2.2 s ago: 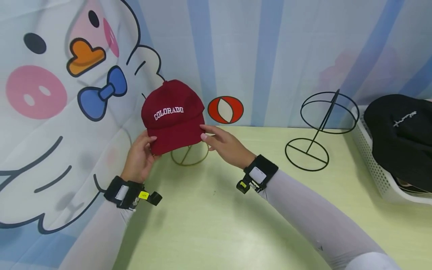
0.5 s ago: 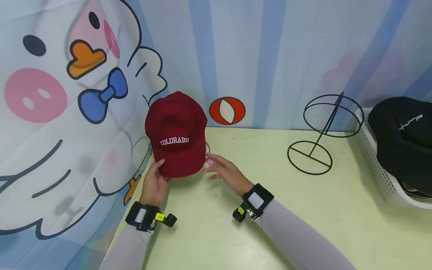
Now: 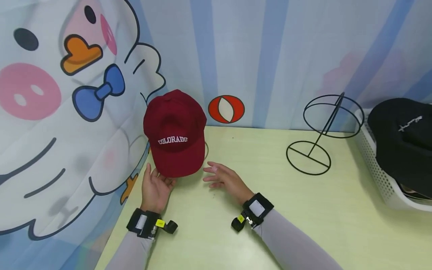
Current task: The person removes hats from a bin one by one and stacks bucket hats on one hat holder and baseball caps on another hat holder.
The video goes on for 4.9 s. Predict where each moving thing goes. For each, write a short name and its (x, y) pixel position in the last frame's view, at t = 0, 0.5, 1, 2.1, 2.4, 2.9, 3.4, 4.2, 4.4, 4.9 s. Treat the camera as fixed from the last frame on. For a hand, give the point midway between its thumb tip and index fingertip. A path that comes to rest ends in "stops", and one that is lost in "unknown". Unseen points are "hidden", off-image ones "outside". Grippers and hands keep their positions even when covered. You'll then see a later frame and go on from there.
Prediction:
left hand: (162, 160) (161, 163) (168, 168) (204, 170) (214, 168) (228, 164) (237, 160) (254, 157) (257, 157) (258, 159)
right hand: (209, 163) (212, 165) (216, 168) (250, 168) (264, 166) (286, 166) (325, 163) (367, 168) (368, 169) (372, 166)

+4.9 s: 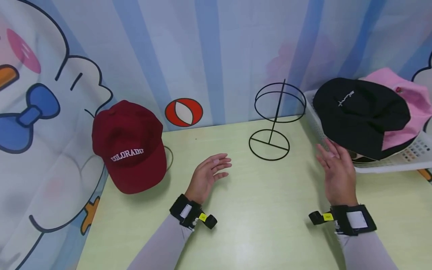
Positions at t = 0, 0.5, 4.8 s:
black bucket hat with white script: (359, 116) (362, 112) (334, 132)
right hand: (320, 144) (338, 134) (351, 122)

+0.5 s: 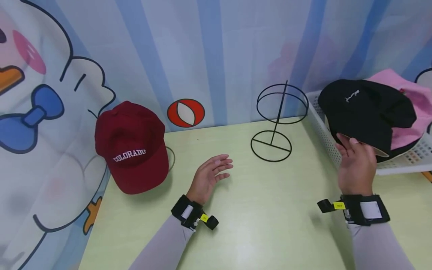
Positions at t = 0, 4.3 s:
black bucket hat with white script: (365, 113) (337, 133)
right hand: (341, 136) (354, 123)

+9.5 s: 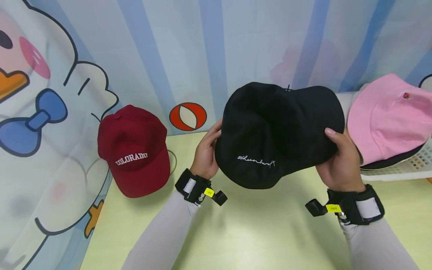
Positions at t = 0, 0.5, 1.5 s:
black bucket hat with white script: (274, 132) (278, 120) hidden
left hand: (223, 125) (226, 112) unknown
right hand: (316, 120) (320, 109) unknown

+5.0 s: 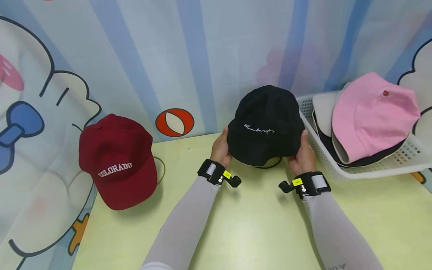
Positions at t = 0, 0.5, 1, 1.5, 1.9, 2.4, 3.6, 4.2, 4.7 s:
left hand: (229, 127) (222, 131) (216, 131) (211, 136) (204, 144) (202, 148) (196, 155) (199, 156) (202, 157)
right hand: (293, 130) (295, 127) (295, 124) (294, 126) (293, 129) (300, 135) (336, 135) (340, 136) (340, 138)

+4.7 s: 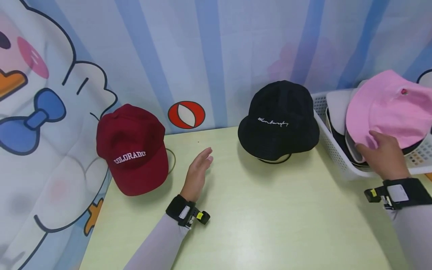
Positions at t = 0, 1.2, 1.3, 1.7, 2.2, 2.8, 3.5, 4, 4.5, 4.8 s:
pink bucket hat: (389, 110) (386, 110) (386, 110) (385, 112) (388, 112) (390, 114) (390, 116) (382, 120) (371, 118) (366, 113)
right hand: (353, 137) (352, 142) (352, 143) (354, 143) (363, 141) (372, 134) (378, 128) (380, 127) (383, 125) (385, 123)

